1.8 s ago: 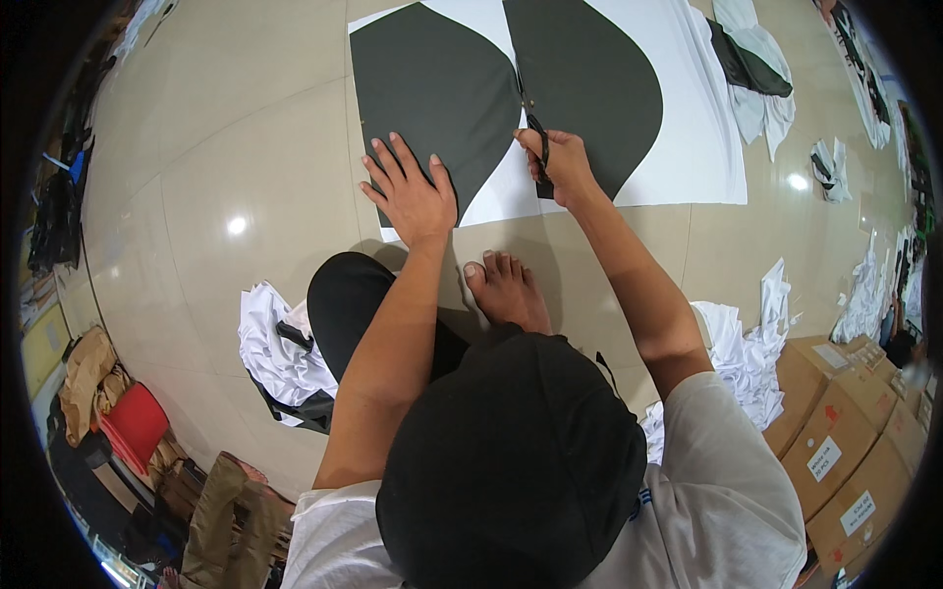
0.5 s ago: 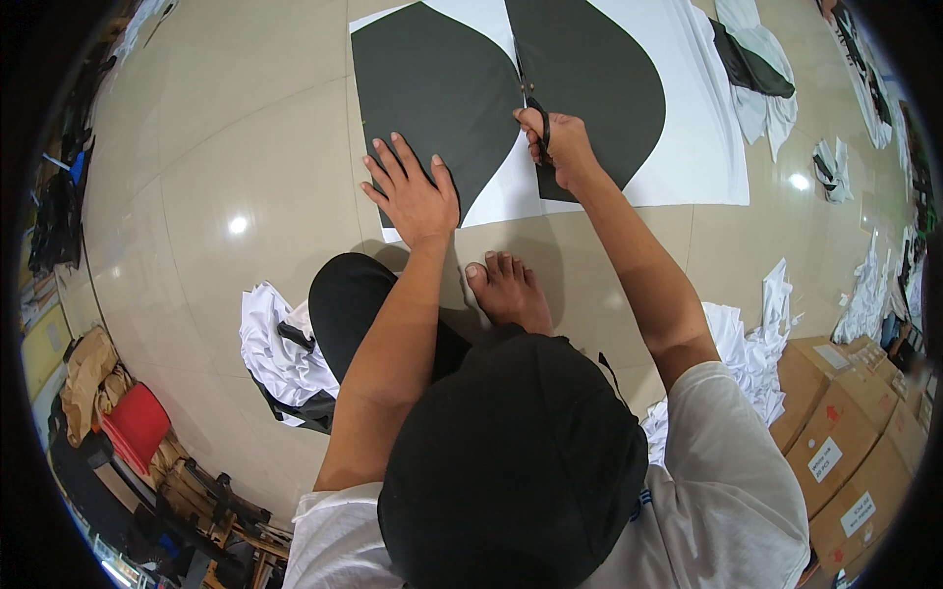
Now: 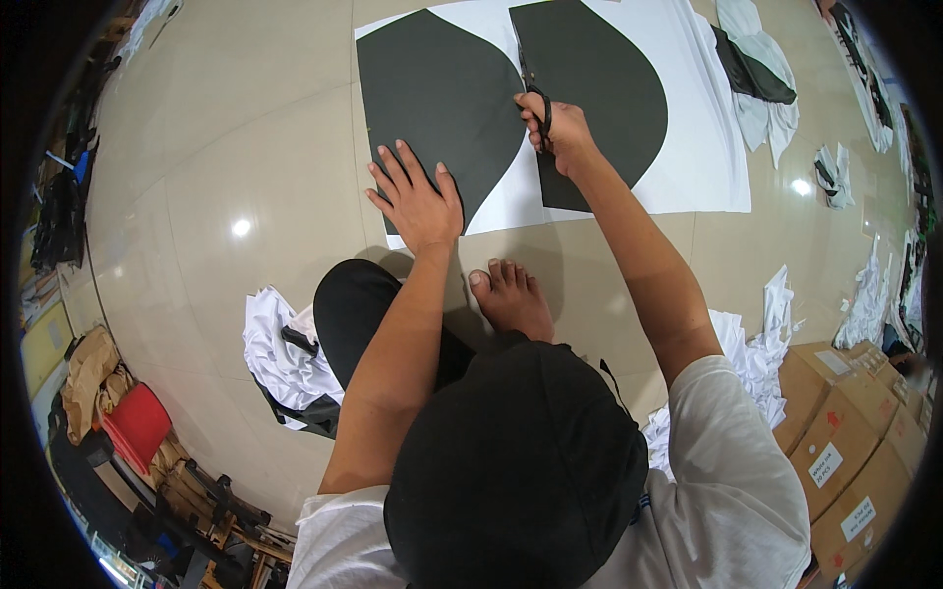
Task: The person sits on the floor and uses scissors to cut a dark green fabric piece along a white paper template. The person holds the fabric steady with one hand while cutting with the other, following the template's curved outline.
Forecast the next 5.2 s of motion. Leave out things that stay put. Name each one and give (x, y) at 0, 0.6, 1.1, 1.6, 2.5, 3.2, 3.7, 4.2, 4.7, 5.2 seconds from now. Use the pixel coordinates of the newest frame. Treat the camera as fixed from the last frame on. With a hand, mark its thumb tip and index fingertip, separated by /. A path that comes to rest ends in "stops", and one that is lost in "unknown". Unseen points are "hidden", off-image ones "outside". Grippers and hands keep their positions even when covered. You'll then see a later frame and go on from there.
black scissors: (533, 91) (531, 89) (531, 76) (531, 80) (525, 60) (521, 35) (646, 89) (709, 215) (677, 275) (572, 238)
dark green fabric panel with white corners: (439, 118) (439, 117) (439, 117) (440, 117) hidden hidden (440, 113) (418, 119) (435, 131) (450, 134)
dark green fabric panel with wide white margin: (617, 107) (617, 107) (617, 107) (617, 107) (617, 107) (617, 107) (616, 105) (658, 174) (673, 196) (672, 199)
right hand: (517, 97)/(530, 114) (514, 96)/(528, 114) (512, 83)/(523, 100) (513, 88)/(525, 103) (507, 67)/(516, 82) (504, 47)/(514, 63) (621, 112)/(654, 116) (688, 224)/(720, 226) (662, 268)/(671, 276) (558, 262)/(569, 279)

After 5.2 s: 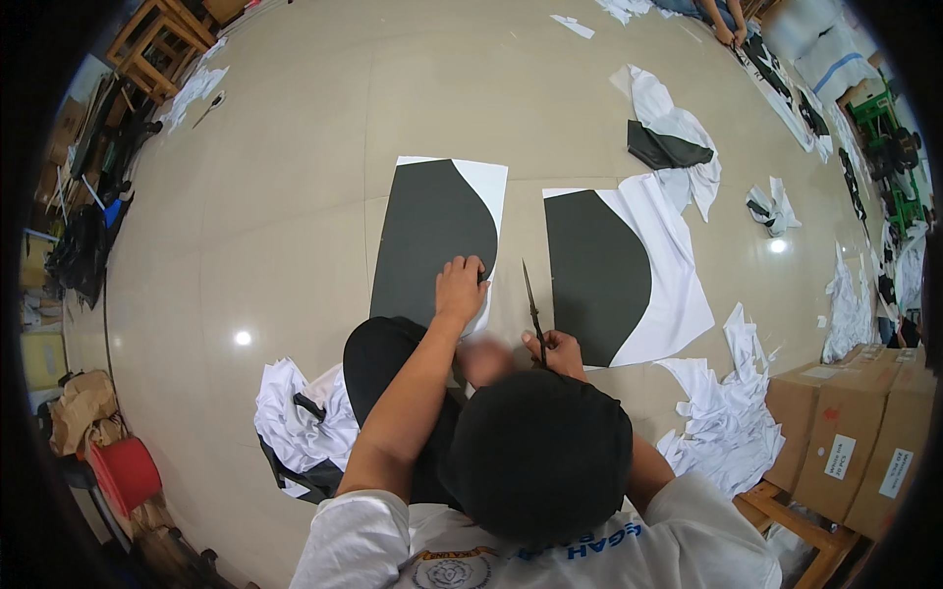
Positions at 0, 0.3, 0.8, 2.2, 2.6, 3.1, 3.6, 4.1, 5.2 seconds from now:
black scissors: (535, 317) (527, 314) (519, 303) (505, 288) (506, 287) (508, 287) (508, 287) (507, 290) (509, 279)
right hand: (525, 336)/(537, 352) (517, 330)/(530, 348) (511, 318)/(522, 335) (495, 306)/(500, 321) (496, 308)/(502, 322) (499, 309)/(502, 320) (499, 310)/(504, 321) (498, 313)/(505, 324) (500, 302)/(507, 313)

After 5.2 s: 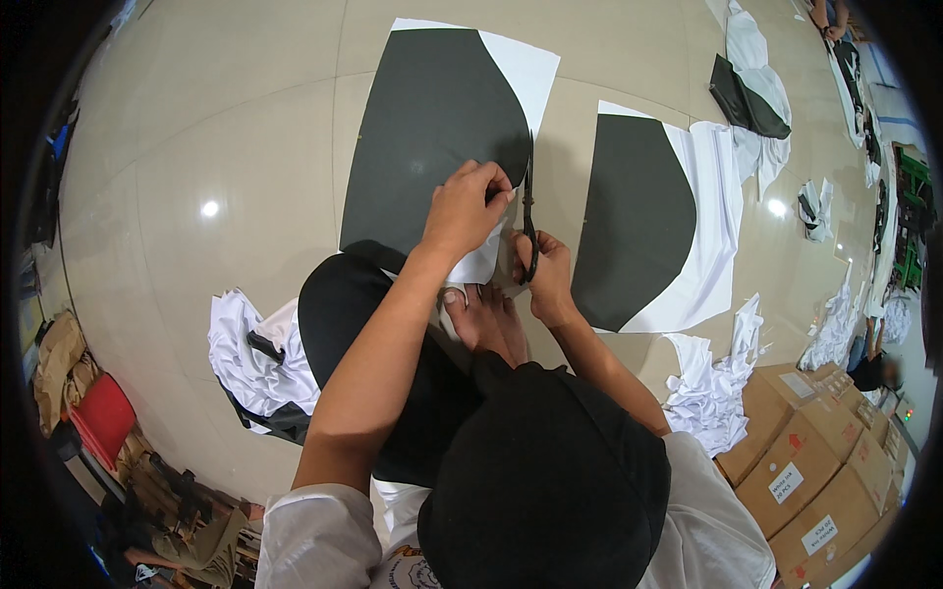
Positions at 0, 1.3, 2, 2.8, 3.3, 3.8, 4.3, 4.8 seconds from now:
black scissors: (528, 206) (530, 208) (534, 206) (536, 195) (538, 194) (539, 197) (542, 198) (543, 187)
right hand: (512, 234)/(517, 248) (516, 240)/(521, 250) (522, 239)/(527, 251) (526, 227)/(532, 238) (528, 226)/(536, 238) (530, 231)/(537, 241) (533, 232)/(541, 244) (535, 217)/(544, 231)

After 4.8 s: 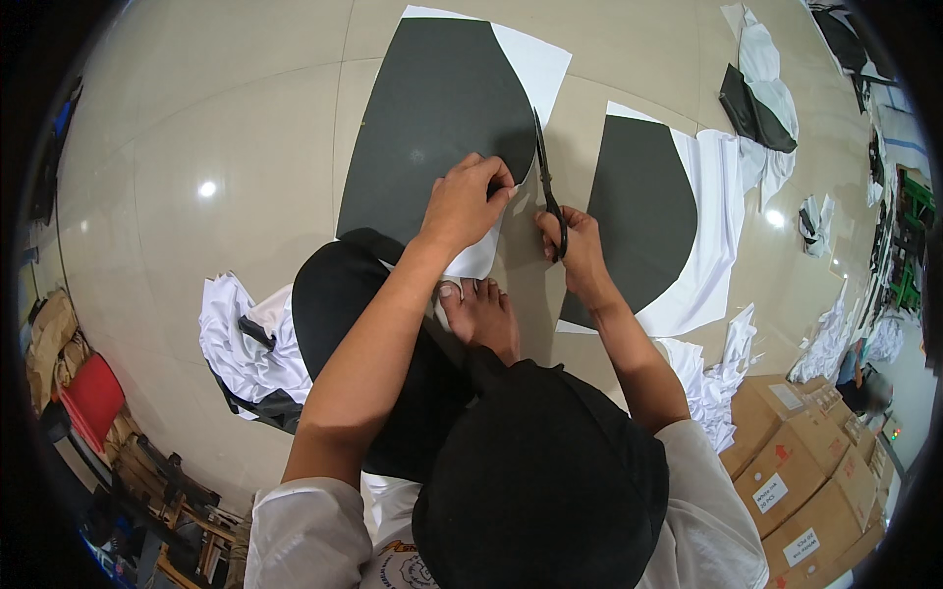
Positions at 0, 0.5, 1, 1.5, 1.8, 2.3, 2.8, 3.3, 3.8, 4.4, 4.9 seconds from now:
black scissors: (547, 184) (549, 184) (551, 177) (553, 177) (555, 176) (554, 167) (559, 167) (555, 154) (557, 156) (553, 143) (554, 142)
right hand: (536, 214)/(545, 229) (540, 215)/(548, 227) (543, 210)/(552, 223) (545, 210)/(556, 221) (551, 213)/(560, 222) (549, 200)/(561, 212) (554, 203)/(566, 214) (552, 186)/(566, 202) (555, 190)/(564, 202) (550, 174)/(564, 189) (554, 177)/(564, 187)

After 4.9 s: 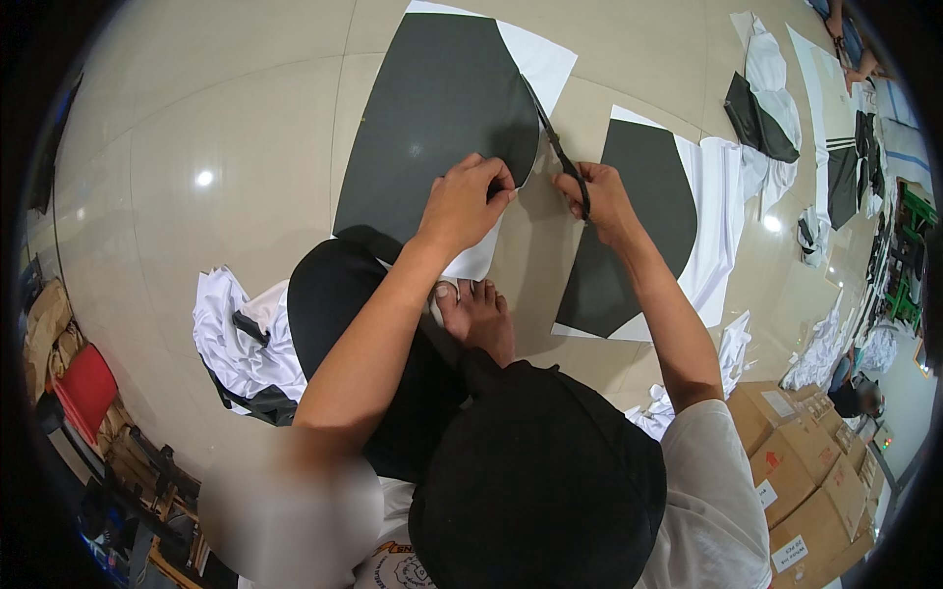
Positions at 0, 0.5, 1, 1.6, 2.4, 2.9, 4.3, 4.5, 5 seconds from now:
black scissors: (556, 144) (553, 135) (554, 138) (551, 130) (551, 129) (552, 130) (544, 117) (543, 118) (538, 109)
right hand: (555, 179)/(564, 190) (550, 168)/(562, 182) (552, 169)/(563, 184) (547, 160)/(559, 175) (547, 159)/(560, 174) (548, 161)/(560, 175) (538, 148)/(551, 162) (537, 149)/(551, 162) (532, 136)/(549, 153)

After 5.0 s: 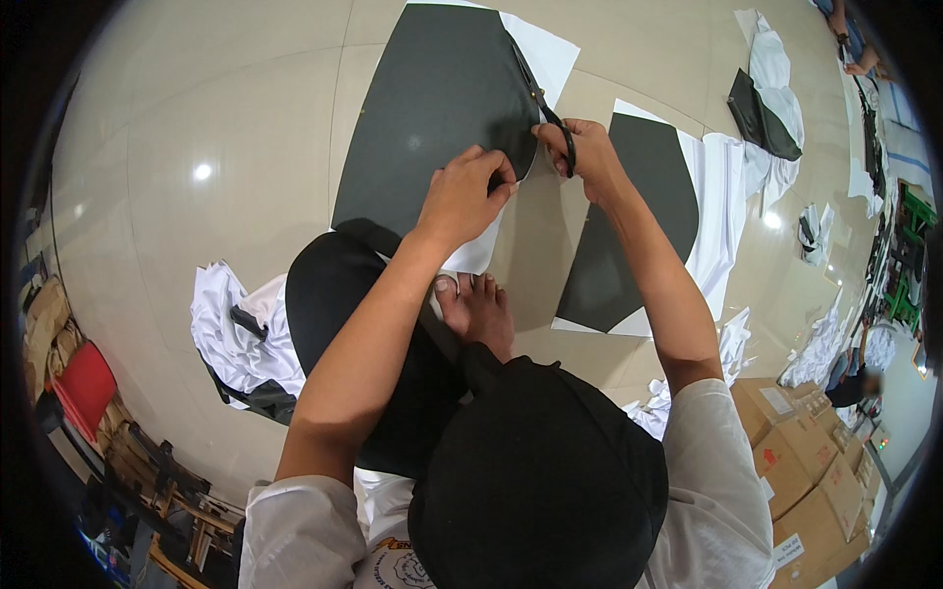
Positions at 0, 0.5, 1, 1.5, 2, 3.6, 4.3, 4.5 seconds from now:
black scissors: (541, 102) (540, 102) (534, 95) (533, 86) (532, 87) (523, 72) (545, 52) (558, 27)
right hand: (535, 129)/(552, 146) (533, 131)/(551, 148) (528, 125)/(545, 141) (524, 114)/(538, 131) (522, 113)/(540, 130) (512, 95)/(529, 114) (526, 78)/(545, 94) (544, 57)/(571, 56)

